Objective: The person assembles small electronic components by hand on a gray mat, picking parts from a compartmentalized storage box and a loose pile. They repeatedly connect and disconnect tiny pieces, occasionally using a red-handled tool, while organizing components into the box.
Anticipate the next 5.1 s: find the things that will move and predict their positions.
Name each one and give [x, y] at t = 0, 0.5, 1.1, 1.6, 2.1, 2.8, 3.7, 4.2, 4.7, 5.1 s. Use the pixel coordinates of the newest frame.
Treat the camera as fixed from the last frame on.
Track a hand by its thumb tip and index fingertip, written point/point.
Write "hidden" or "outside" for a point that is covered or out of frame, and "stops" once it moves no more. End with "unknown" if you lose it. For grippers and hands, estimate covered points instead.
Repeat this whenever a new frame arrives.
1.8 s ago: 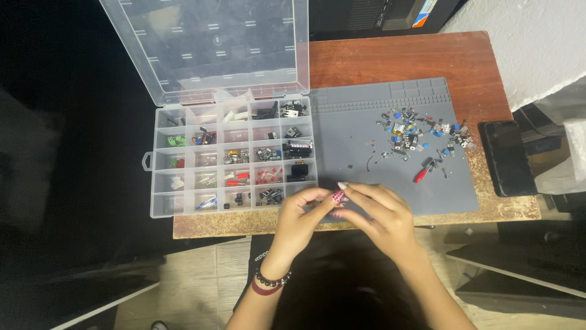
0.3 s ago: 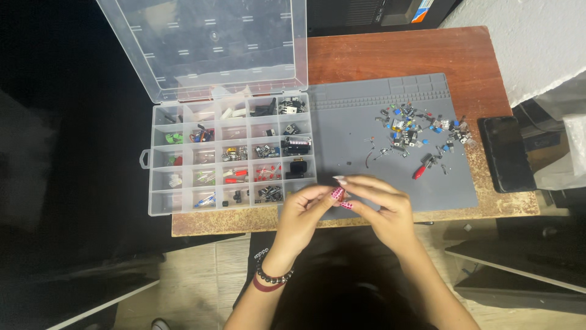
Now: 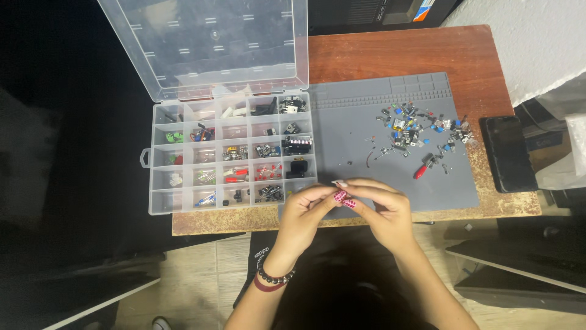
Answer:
small red block component: [345, 198] [349, 196] [350, 197] [347, 193] [354, 185] [353, 189] [350, 191] [348, 203] stops
left hand: [340, 196]/[344, 191] [345, 194]/[348, 192] [346, 194]/[349, 195] [341, 187]/[346, 197] [338, 184]/[348, 180] [345, 188]/[352, 180] [345, 186]/[348, 191] [344, 197]/[339, 205] [344, 195]/[346, 202] [347, 197]/[344, 207]
right hand: [344, 201]/[341, 186] [361, 188]/[347, 183] [352, 196]/[345, 184] [345, 202]/[346, 182] [358, 190]/[354, 171] [350, 197]/[354, 182] [346, 196]/[351, 186] [342, 209]/[349, 196] [347, 206]/[351, 193] [348, 209]/[352, 194]

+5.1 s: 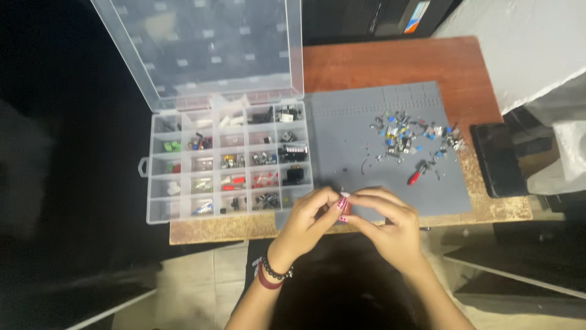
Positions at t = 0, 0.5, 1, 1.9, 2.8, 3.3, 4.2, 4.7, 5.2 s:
small red block component: [346, 208] [342, 205] [339, 200] [343, 197] [341, 193] [345, 196] hidden hidden hidden
left hand: [342, 204]/[339, 213] [335, 206]/[335, 212] [329, 203]/[333, 200] [334, 196]/[340, 182] [338, 190]/[338, 180] [347, 198]/[344, 188] [340, 189]/[339, 182] [339, 188]/[340, 184] [335, 184]/[336, 180]
right hand: [343, 215]/[347, 200] [340, 215]/[342, 195] [339, 208]/[338, 193] [347, 207]/[339, 182] [344, 199]/[340, 193] [341, 204]/[339, 197] [339, 203]/[338, 194] [340, 204]/[335, 205] [356, 191]/[335, 205]

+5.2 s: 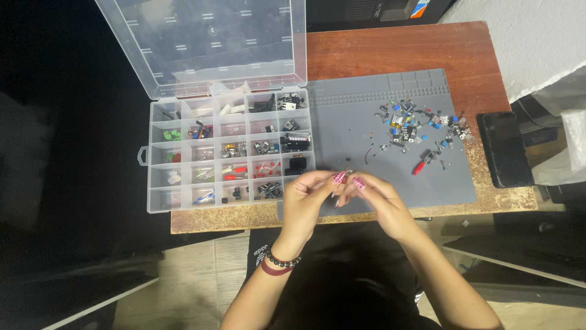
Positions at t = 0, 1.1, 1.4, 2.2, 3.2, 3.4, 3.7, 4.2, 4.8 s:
small red block component: hidden [347, 190] [346, 191] [325, 193] hidden hidden hidden hidden hidden
left hand: [338, 175]/[339, 171] [340, 187]/[342, 166] [341, 184]/[343, 169] [319, 198]/[324, 186] [162, 158]/[165, 169] [167, 157]/[167, 158] [170, 162]/[165, 159] [189, 181]/[183, 170] [196, 184]/[192, 174]
right hand: [359, 182]/[338, 196] [355, 175]/[344, 195] [354, 176]/[345, 198] [335, 193]/[329, 213] [364, 210]/[368, 226] [376, 203]/[377, 217] [396, 189]/[391, 184] [431, 143]/[437, 132] [433, 143]/[433, 141]

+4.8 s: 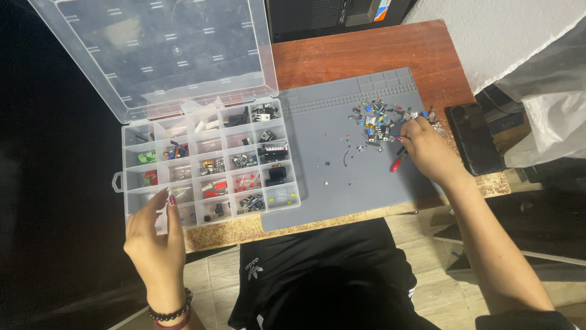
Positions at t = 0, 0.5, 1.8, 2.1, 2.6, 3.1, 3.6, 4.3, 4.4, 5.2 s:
small dark metal component: hidden hidden [318, 191] [318, 192] [320, 203] [322, 215] [325, 203] [319, 189] [319, 188] [321, 181]
left hand: [171, 204]/[165, 194] [177, 203]/[172, 193] [314, 201]/[312, 189] [313, 202]/[314, 190] [293, 195]/[301, 191] [320, 209]/[334, 207] [318, 204]/[330, 199] [314, 200]/[312, 177] [317, 201]/[323, 179] [316, 192]/[321, 175]
right hand: [405, 138]/[405, 137] [406, 139]/[403, 136] [316, 196]/[329, 196] [319, 200]/[325, 194] [335, 188]/[330, 196] [316, 218]/[312, 200] [323, 208]/[325, 203] [330, 185]/[331, 211] [330, 185]/[322, 202] [330, 177]/[323, 183]

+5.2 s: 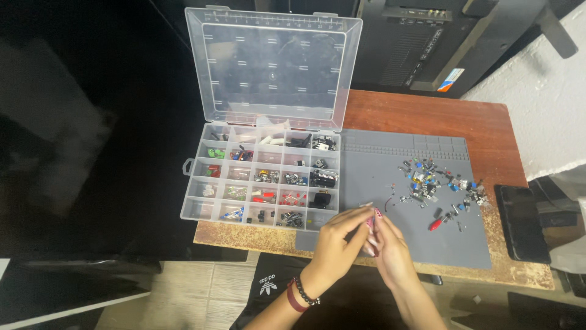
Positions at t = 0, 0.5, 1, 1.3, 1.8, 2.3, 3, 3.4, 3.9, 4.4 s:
left hand: [366, 224]/[375, 210] [350, 216]/[357, 204] [354, 218]/[361, 205] [351, 214]/[358, 203] [361, 219]/[366, 220] [368, 227]/[360, 233] [370, 228]/[350, 241] [360, 226]/[349, 241] [365, 228]/[374, 213] [366, 232]/[376, 216]
right hand: [376, 216]/[368, 220] [382, 211]/[380, 199] [376, 215]/[372, 204] [373, 216]/[371, 209] [372, 226]/[374, 208] [377, 222]/[375, 210] [374, 225]/[376, 210] [371, 227]/[369, 250] [376, 222]/[367, 230] [371, 228]/[365, 225]

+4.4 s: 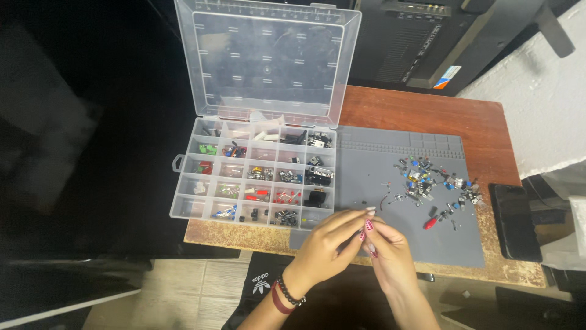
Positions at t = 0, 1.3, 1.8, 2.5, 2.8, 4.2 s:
small dark metal component: hidden [351, 225] [284, 199] hidden hidden hidden
left hand: [361, 233]/[372, 216] [350, 228]/[356, 225] [276, 202]/[280, 196] [197, 165]/[193, 160] [196, 164]/[192, 162] [203, 187]/[202, 179]
right hand: [366, 227]/[360, 224] [359, 229]/[353, 223] [369, 231]/[363, 224] [358, 238]/[352, 231] [361, 236]/[355, 229] [455, 190]/[456, 185]

